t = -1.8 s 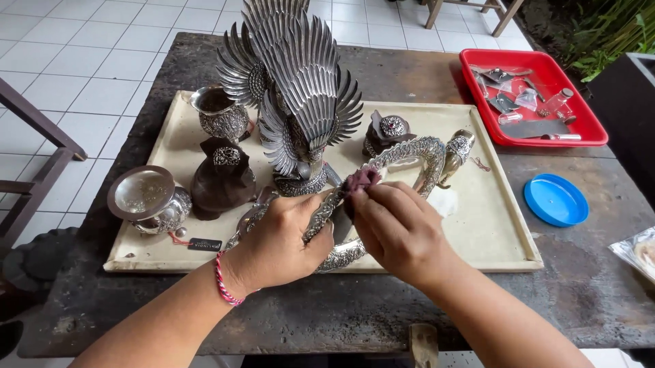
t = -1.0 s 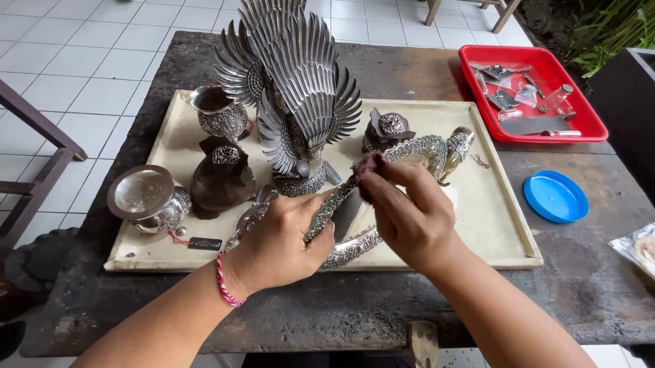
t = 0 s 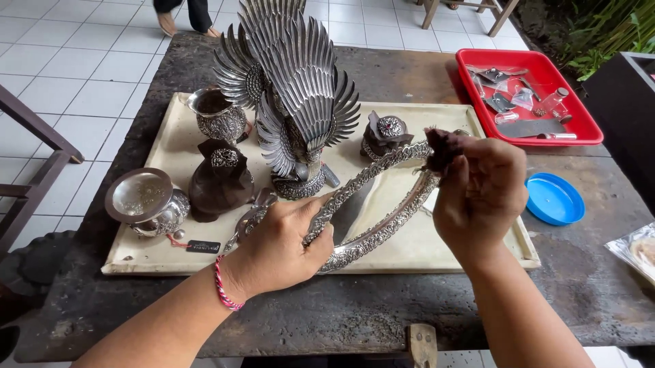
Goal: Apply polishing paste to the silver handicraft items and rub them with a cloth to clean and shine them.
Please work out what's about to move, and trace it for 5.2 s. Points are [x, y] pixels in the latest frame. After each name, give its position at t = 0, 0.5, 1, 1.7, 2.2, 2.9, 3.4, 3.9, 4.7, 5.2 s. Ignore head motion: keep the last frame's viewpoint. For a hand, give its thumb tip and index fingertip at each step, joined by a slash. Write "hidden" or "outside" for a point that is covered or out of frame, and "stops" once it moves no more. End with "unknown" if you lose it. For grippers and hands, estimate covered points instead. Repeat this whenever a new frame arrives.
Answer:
ornate oval silver tray: [368, 208] [360, 207] [360, 206] [358, 209] [356, 208] [358, 208] [357, 207] [357, 208] [356, 203] [353, 202]
small maroon polishing cloth: [441, 148] [416, 140] [372, 162] [388, 151] [366, 168] [373, 158] [354, 169] [391, 146] [403, 135] [407, 139]
left hand: [329, 222]/[343, 197] [322, 218]/[334, 196] [323, 218]/[335, 198] [316, 219]/[327, 195] [325, 217]/[337, 189] [320, 218]/[330, 193] [322, 218]/[332, 193] [318, 219]/[329, 195] [315, 219]/[325, 191] [311, 218]/[319, 191]
right hand: [459, 155]/[464, 145] [416, 144]/[413, 138] [366, 174]/[363, 166] [387, 155]/[385, 147] [354, 180]/[350, 175] [370, 166]/[362, 158] [355, 180]/[348, 174] [405, 143]/[399, 138] [411, 140]/[406, 136] [408, 149]/[406, 144]

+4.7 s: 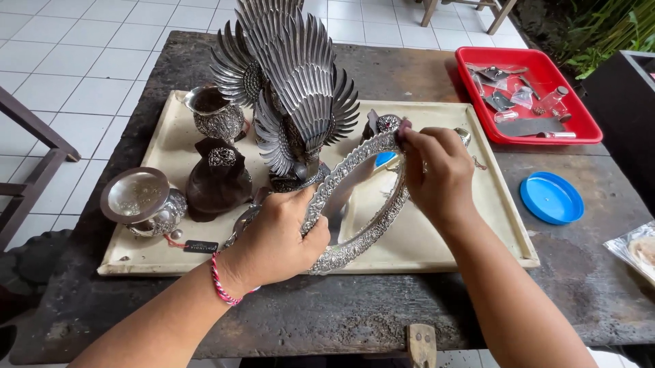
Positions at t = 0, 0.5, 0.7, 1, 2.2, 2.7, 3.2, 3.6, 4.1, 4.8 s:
ornate oval silver tray: [356, 201] [353, 201] [350, 202] [347, 201] [346, 195] [349, 196] [350, 193] [349, 193] [341, 206] [339, 208]
small maroon polishing cloth: [403, 133] [407, 137] [396, 140] [361, 182] [371, 228] [373, 225] [341, 235] [348, 230] [372, 230] [350, 190]
left hand: [315, 218]/[325, 189] [311, 216]/[320, 190] [311, 216]/[319, 193] [308, 216]/[315, 197] [305, 215]/[313, 196] [318, 241]/[334, 193] [325, 240]/[340, 226] [313, 238]/[332, 224] [300, 239]/[306, 226] [306, 235]/[312, 224]
right hand: [411, 138]/[406, 134] [408, 148]/[406, 143] [402, 147]/[402, 143] [359, 202]/[355, 201] [377, 236]/[377, 238] [378, 234]/[372, 229] [346, 257]/[363, 265] [359, 258]/[359, 258] [386, 242]/[381, 240] [344, 203]/[340, 195]

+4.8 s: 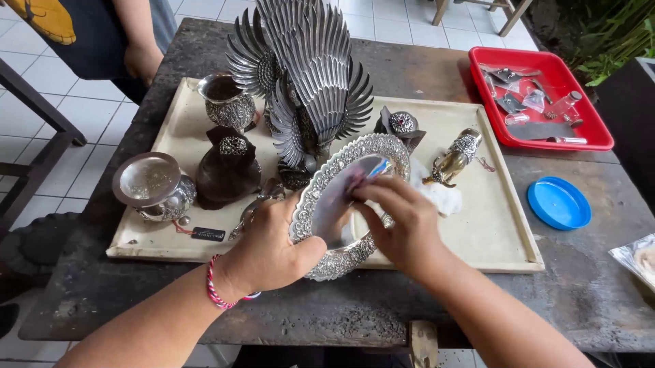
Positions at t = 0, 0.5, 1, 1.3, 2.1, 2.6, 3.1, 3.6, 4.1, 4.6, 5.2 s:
ornate oval silver tray: [346, 206] [362, 200] [358, 200] [351, 206] [350, 206] [358, 205] [363, 214] [365, 217] [375, 216] [372, 212] [365, 211]
small maroon polishing cloth: [357, 188] [339, 209] [337, 212] [366, 197] [370, 216] [345, 206] [373, 183] [368, 196] [429, 149] [430, 146] [414, 148]
left hand: [312, 232]/[318, 221] [314, 232]/[325, 229] [312, 239]/[322, 222] [316, 228]/[312, 227] [307, 231]/[304, 226] [314, 242]/[322, 229] [323, 249]/[352, 212] [324, 252]/[358, 199] [321, 253]/[361, 202] [324, 250]/[357, 197] [320, 246]/[351, 196]
right hand: [350, 202]/[347, 193] [330, 227]/[321, 229] [331, 242]/[334, 229] [363, 208]/[360, 207] [373, 236]/[370, 231] [335, 231]/[336, 223] [370, 201]/[364, 194] [384, 217]/[364, 200] [445, 159]/[432, 155] [440, 157]/[428, 156] [421, 154]/[411, 155]

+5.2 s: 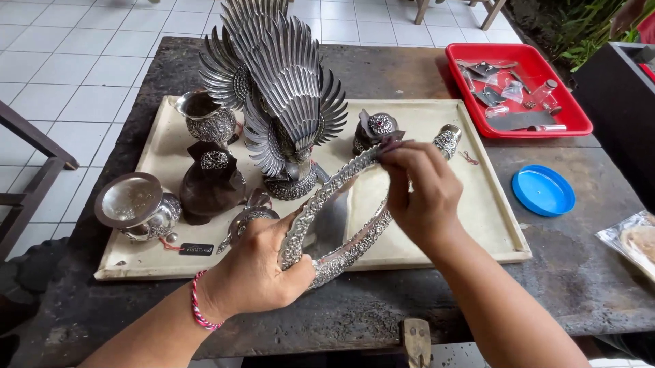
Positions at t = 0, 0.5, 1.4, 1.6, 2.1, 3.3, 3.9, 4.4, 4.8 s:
ornate oval silver tray: [343, 216] [344, 213] [340, 218] [341, 216] [342, 221] [331, 215] [327, 214] stops
small maroon polishing cloth: [387, 150] [415, 140] [374, 153] [338, 196] [379, 150] [361, 168] [349, 204] [317, 242] [342, 231]
left hand: [302, 253]/[328, 202] [300, 252]/[327, 202] [304, 255]/[329, 211] [309, 254]/[322, 234] [314, 258]/[338, 222] [305, 231]/[326, 201] [301, 230]/[315, 217] [298, 234]/[313, 233] [294, 234]/[318, 222]
right hand: [393, 156]/[384, 157] [413, 149]/[412, 148] [373, 169]/[369, 176] [330, 212]/[346, 224] [388, 158]/[381, 166] [364, 173]/[361, 168] [352, 221]/[344, 217] [321, 267]/[314, 264] [344, 248]/[335, 250]

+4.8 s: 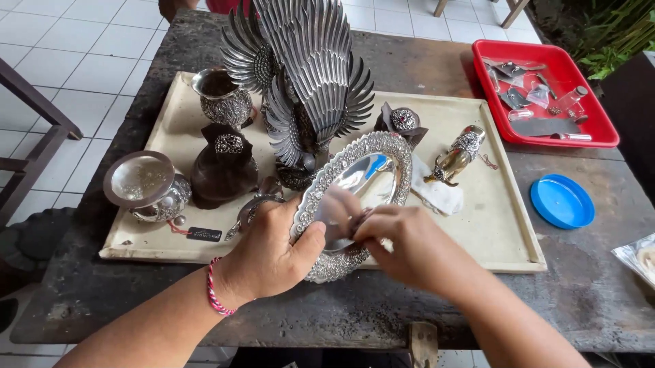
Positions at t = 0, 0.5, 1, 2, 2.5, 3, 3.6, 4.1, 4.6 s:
small maroon polishing cloth: [360, 224] [341, 194] [349, 181] [393, 143] [398, 162] [388, 161] [359, 189] [338, 234] [362, 225]
left hand: [316, 224]/[341, 214] [316, 227]/[308, 232] [320, 232]/[320, 230] [315, 230]/[302, 230] [316, 235]/[306, 231] [326, 219]/[312, 228] [314, 203]/[304, 233] [314, 202]/[304, 231] [311, 206]/[302, 230]
right hand: [361, 242]/[351, 243] [348, 209]/[338, 208] [348, 209]/[341, 195] [408, 146]/[400, 138] [400, 173]/[395, 167] [391, 173]/[385, 169] [355, 203]/[347, 206] [342, 253]/[332, 257] [370, 236]/[361, 246]

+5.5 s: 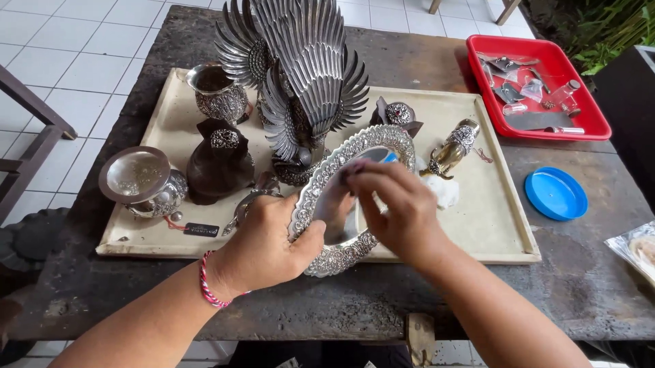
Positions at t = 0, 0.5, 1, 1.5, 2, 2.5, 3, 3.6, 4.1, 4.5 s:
ornate oval silver tray: [348, 199] [364, 195] [366, 202] [362, 203] [357, 201] [355, 199] [347, 200] [345, 193] stops
small maroon polishing cloth: [355, 172] [328, 201] [341, 186] [358, 173] [390, 138] [413, 136] [405, 176] [386, 199] [393, 204] [385, 208]
left hand: [322, 206]/[306, 224] [316, 233]/[339, 201] [328, 233]/[343, 196] [326, 234]/[349, 188] [318, 226]/[325, 203] [313, 220]/[294, 224] [309, 205]/[305, 215] [302, 206]/[296, 217] stops
right hand: [354, 180]/[342, 181] [329, 228]/[327, 215] [355, 206]/[339, 198] [374, 189]/[356, 182] [403, 144]/[391, 141] [425, 138]/[415, 134] [415, 176]/[404, 172] [395, 204]/[387, 201] [395, 215]/[396, 210] [386, 225]/[384, 221]

